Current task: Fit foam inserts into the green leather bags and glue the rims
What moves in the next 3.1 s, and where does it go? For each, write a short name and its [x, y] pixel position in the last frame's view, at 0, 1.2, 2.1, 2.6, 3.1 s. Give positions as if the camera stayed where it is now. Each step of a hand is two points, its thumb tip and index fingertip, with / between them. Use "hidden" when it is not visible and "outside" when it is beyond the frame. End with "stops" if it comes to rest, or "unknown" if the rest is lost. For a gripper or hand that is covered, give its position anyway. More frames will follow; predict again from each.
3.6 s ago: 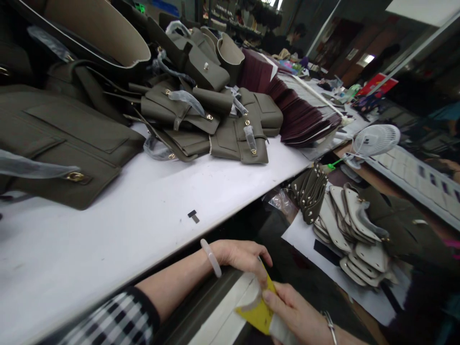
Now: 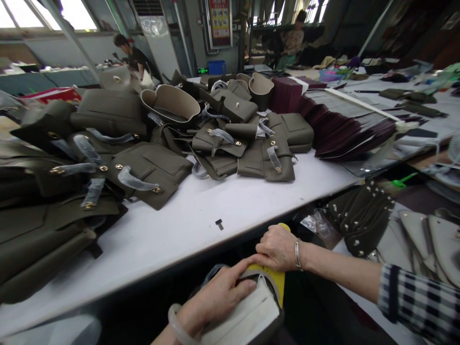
yellow forked scraper tool: [275, 271] [278, 283] [286, 315] [280, 268] [273, 265]
green leather bag with white insert: [243, 316] [243, 326] [226, 340] [226, 332] [234, 329]
left hand: [256, 284]/[260, 262] [258, 286]/[264, 281] [258, 283]/[266, 290] stops
right hand: [251, 258]/[267, 256] [253, 260]/[269, 264] [262, 278]/[281, 298] [270, 268]/[261, 262] [259, 279]/[257, 271]

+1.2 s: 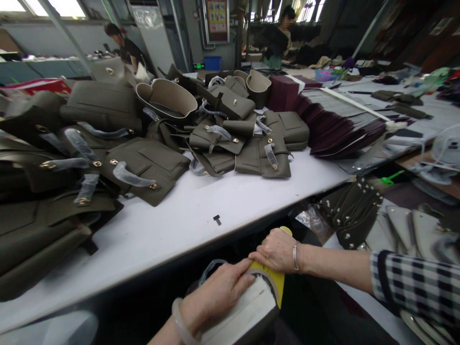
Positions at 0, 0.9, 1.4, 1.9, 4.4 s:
yellow forked scraper tool: [275, 274] [281, 304] [276, 260] [270, 257] [152, 339]
green leather bag with white insert: [241, 314] [224, 328] [225, 321] [233, 318] hidden
left hand: [256, 277]/[261, 273] [255, 274]/[262, 281] stops
right hand: [250, 253]/[266, 257] [259, 269]/[277, 288] [266, 260]/[258, 255] [256, 270]/[254, 263] outside/[145, 330]

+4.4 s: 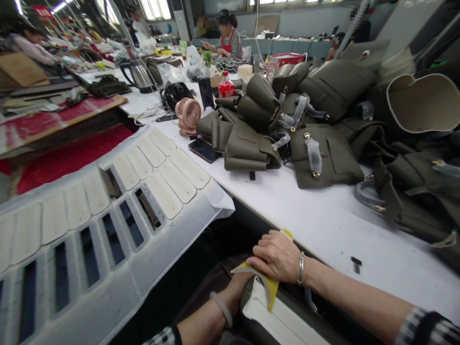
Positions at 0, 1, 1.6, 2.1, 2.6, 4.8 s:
yellow forked scraper tool: [270, 276] [274, 285] [280, 297] [281, 314] [284, 274] [243, 341]
green leather bag with white insert: hidden [285, 322] [289, 329] [296, 338] [299, 327] outside
right hand: [247, 261]/[262, 262] [250, 266]/[263, 265] [256, 275]/[269, 276] [257, 282]/[269, 288] [280, 254]/[275, 269] [246, 320]/[219, 313]

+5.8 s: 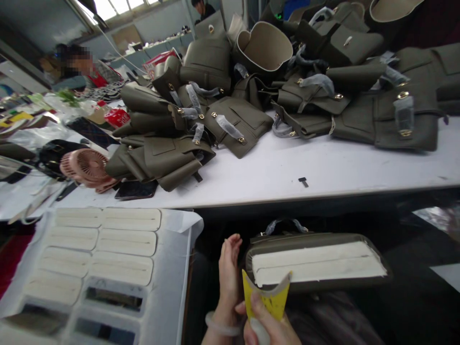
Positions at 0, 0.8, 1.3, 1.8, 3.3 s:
yellow forked scraper tool: [264, 305] [285, 301] [336, 278] [339, 167] [355, 173]
green leather bag with white insert: [316, 263] [332, 262] [321, 278] [322, 279] [315, 267]
right hand: [254, 290]/[239, 316] [269, 286]/outside [321, 260]/[311, 284] [335, 174]/[343, 165] [366, 239]/[348, 233]

